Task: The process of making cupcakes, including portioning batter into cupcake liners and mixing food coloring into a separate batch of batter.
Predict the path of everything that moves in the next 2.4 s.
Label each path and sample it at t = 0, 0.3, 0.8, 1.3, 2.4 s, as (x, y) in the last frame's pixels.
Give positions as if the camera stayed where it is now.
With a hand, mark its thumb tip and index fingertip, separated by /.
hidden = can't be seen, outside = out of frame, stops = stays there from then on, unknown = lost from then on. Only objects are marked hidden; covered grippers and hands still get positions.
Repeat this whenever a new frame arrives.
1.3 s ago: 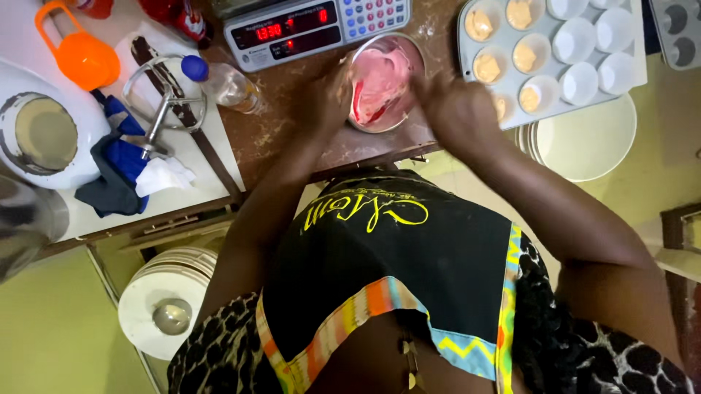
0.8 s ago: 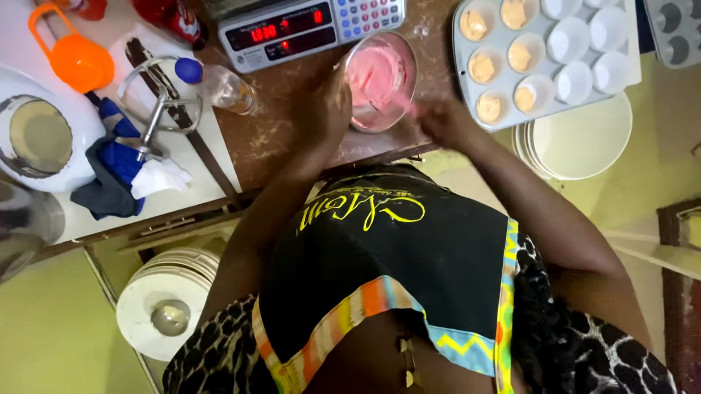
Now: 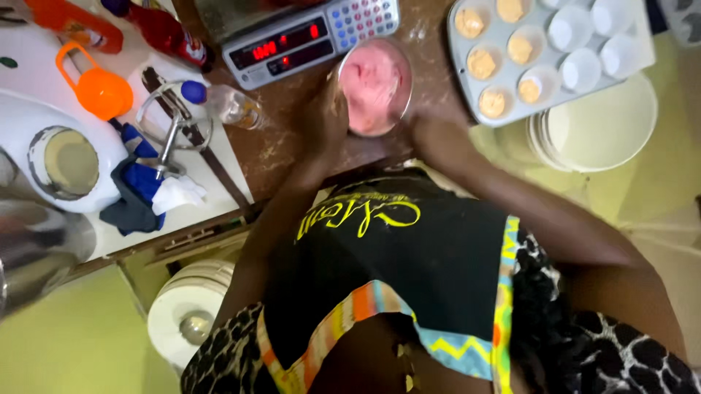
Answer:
pink spatula: (392, 107) (400, 88) (422, 89) (417, 109) (413, 71)
left hand: (338, 88)/(337, 65) (342, 85)/(339, 62) (343, 89)/(349, 66) (345, 89)/(345, 63) (351, 86)/(354, 62)
right hand: (413, 133)/(413, 124) (408, 103)/(413, 118) (454, 107)/(450, 112) (440, 120)/(439, 123) (437, 114)/(436, 97)

